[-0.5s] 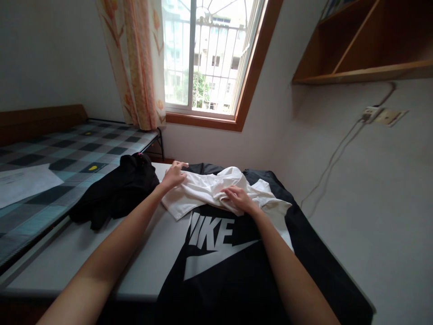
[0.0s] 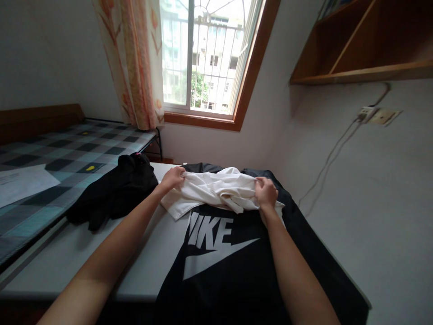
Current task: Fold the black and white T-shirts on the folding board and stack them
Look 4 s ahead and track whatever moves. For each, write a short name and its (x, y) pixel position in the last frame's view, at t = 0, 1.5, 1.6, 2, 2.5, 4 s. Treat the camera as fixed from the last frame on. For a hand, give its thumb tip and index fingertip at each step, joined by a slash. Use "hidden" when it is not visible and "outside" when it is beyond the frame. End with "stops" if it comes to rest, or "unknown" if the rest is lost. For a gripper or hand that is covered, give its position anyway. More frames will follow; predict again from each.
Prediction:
white T-shirt: (221, 190) (230, 171) (239, 165) (235, 197) (240, 182) (209, 192)
left hand: (183, 178)/(185, 177) (190, 151)/(193, 150) (193, 137)/(197, 131) (192, 192)/(189, 190) (195, 181)/(193, 177) (173, 164)/(171, 164)
right hand: (258, 181)/(256, 179) (273, 165)/(269, 162) (288, 149)/(284, 145) (270, 180)/(270, 180) (270, 161)/(264, 166) (238, 205)/(235, 203)

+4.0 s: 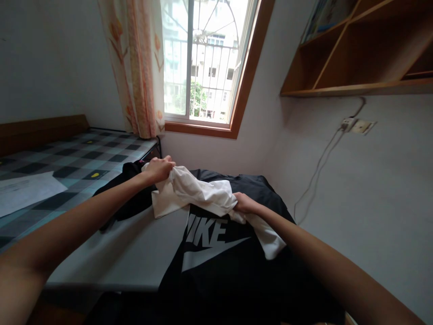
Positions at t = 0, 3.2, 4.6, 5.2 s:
white T-shirt: (206, 196) (227, 213) (228, 220) (227, 218)
left hand: (174, 171)/(172, 171) (195, 153)/(193, 155) (186, 183)/(185, 178) (186, 183)/(186, 178)

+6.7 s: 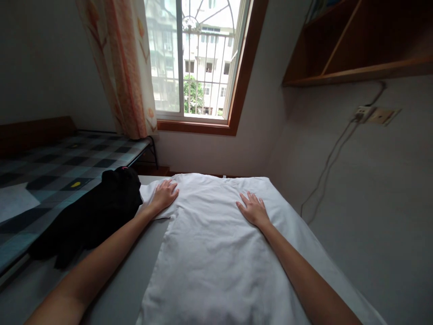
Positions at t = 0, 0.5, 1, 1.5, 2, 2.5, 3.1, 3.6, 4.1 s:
white T-shirt: (222, 244) (223, 252) (219, 256) (197, 263) stops
left hand: (177, 190)/(177, 185) (208, 214)/(204, 199) (199, 215)/(196, 200) (186, 213)/(185, 198) (196, 206)/(194, 193) (194, 204)/(193, 194) unknown

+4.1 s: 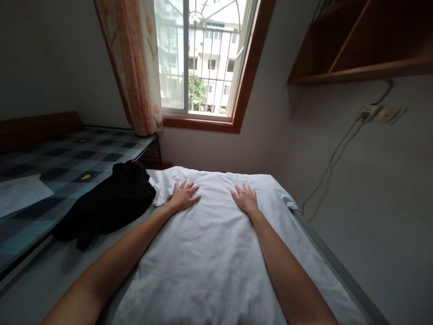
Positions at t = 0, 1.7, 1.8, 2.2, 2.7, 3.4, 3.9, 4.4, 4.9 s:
black T-shirt with pink print: (112, 201) (205, 197) (205, 196) (195, 196) (196, 196) (205, 192) (202, 194) stops
left hand: (200, 197)/(199, 188) (197, 175)/(201, 171) (181, 166)/(184, 164) (161, 187)/(164, 181) (158, 183)/(159, 183) (186, 194)/(188, 188) (200, 195)/(204, 172) (175, 162)/(177, 160) (205, 196)/(207, 182)
right hand: (232, 191)/(235, 185) (239, 190)/(238, 186) (247, 184)/(245, 180) (222, 185)/(221, 176) (209, 191)/(209, 188) (233, 179)/(234, 181) (215, 185)/(215, 180) (229, 185)/(230, 188) (232, 181)/(231, 184)

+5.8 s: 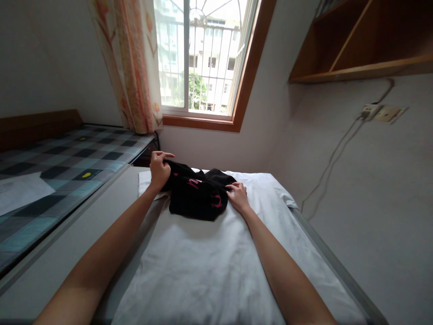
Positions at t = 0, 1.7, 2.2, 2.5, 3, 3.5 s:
black T-shirt with pink print: (198, 191) (206, 190) (214, 186) (218, 190) (214, 193) (218, 192)
left hand: (165, 162)/(172, 156) (195, 194)/(201, 178) (200, 195)/(209, 185) (197, 189)/(205, 191) (196, 179)/(204, 179) (208, 193)/(209, 174)
right hand: (227, 190)/(226, 186) (219, 188)/(218, 180) (260, 171)/(253, 175) unknown

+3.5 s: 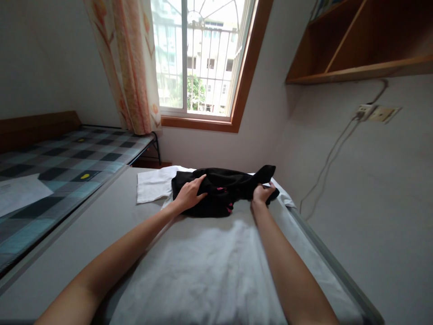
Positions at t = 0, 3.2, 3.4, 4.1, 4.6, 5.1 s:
black T-shirt with pink print: (216, 191) (222, 206) (222, 207) (223, 205) (224, 207) (228, 185)
left hand: (207, 193)/(207, 175) (183, 166)/(181, 164) (190, 171)/(189, 169) (202, 192)/(186, 199) (202, 209)/(198, 195) (163, 163)/(163, 159)
right hand: (260, 182)/(267, 176) (248, 193)/(249, 178) (240, 196)/(238, 173) (241, 177)/(244, 180) (237, 179)/(239, 174) (306, 145)/(307, 147)

